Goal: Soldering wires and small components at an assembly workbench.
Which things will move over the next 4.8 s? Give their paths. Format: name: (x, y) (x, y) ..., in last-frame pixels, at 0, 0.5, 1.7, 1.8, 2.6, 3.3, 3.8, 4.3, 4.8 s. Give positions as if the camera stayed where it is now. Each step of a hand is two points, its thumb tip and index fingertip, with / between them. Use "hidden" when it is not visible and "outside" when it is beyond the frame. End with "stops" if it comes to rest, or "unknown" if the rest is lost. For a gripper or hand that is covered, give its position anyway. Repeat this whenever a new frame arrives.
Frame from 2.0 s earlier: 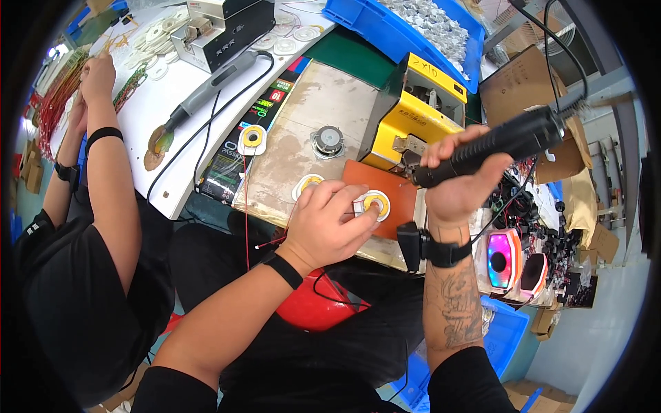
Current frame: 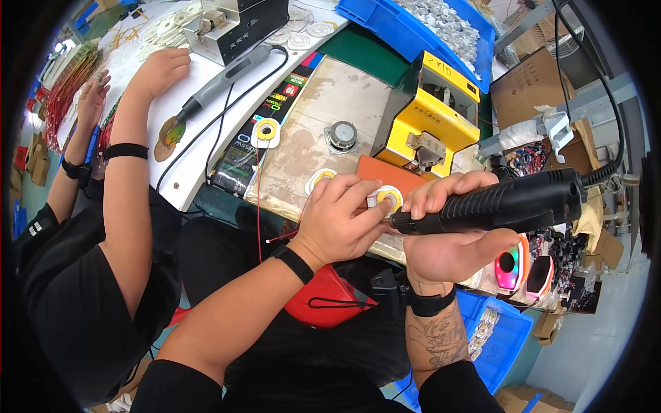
black electric screwdriver: (487, 205) (487, 213) (489, 170) (488, 169) (502, 137) (514, 149) (551, 108) (546, 131) (538, 128)
right hand: (528, 248)/(463, 184) (520, 262)/(458, 187) (511, 199)/(461, 157) (508, 199)/(459, 157) (524, 154)/(479, 121) (546, 172)/(494, 127) (590, 120)/(552, 96) (581, 147)/(535, 109) (576, 140)/(527, 105)

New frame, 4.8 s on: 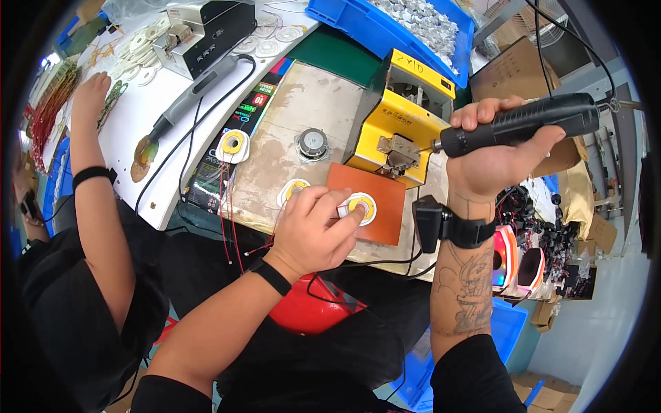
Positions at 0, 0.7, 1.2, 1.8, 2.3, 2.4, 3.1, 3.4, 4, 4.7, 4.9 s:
black electric screwdriver: (518, 125) (557, 106) (489, 142) (485, 139) (483, 163) (476, 174) (459, 188) (460, 191) (460, 196) (452, 193) (448, 192)
right hand: (561, 137)/(506, 101) (542, 66)/(539, 83) (534, 176)/(463, 119) (522, 169)/(455, 119) (537, 204)/(462, 142) (533, 220)/(452, 152) (523, 228)/(431, 170) (516, 239)/(429, 171) (520, 240)/(435, 174) (494, 246)/(420, 170) (484, 240)/(416, 168)

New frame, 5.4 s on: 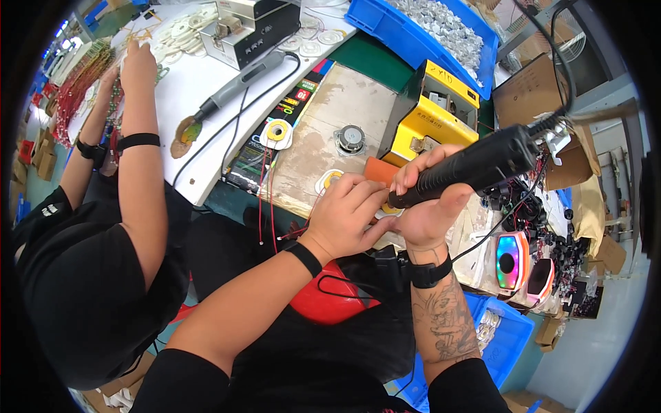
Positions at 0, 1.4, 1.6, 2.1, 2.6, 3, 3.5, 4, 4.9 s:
black electric screwdriver: (467, 167) (510, 242) (527, 217) (507, 141) (501, 134) (508, 155) (535, 104) (509, 144) (508, 169)
white and yellow wired module: (389, 203) (324, 162) stops
stack of white and yellow wired modules: hidden (282, 134) (279, 132) (396, 207) stops
left hand: (386, 221)/(389, 195) (293, 145)/(279, 135) (286, 143)/(276, 134) (392, 226)/(398, 213) (396, 230)/(400, 210) stops
right hand: (476, 201)/(437, 154) (480, 266)/(483, 239) (518, 232)/(497, 207) (522, 156)/(479, 125) (523, 149)/(474, 122) (541, 180)/(486, 139) (567, 103)/(530, 92) (529, 163)/(488, 126) (527, 189)/(485, 147)

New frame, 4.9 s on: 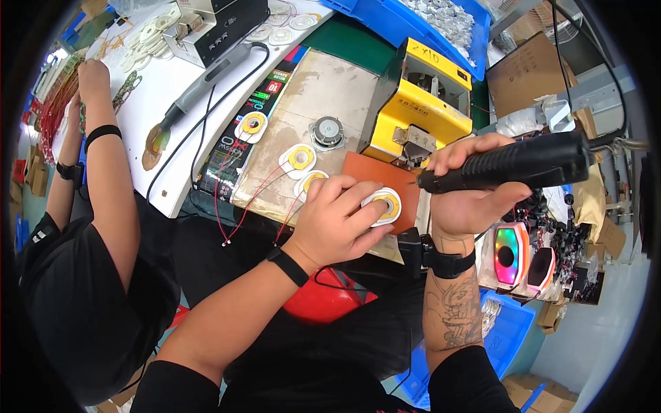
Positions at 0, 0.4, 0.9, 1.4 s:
black electric screwdriver: (506, 164) (501, 129) (491, 113) (512, 150)
right hand: (529, 191)/(479, 137) (523, 143)/(477, 107) (508, 120)/(466, 98) (535, 179)/(485, 123)

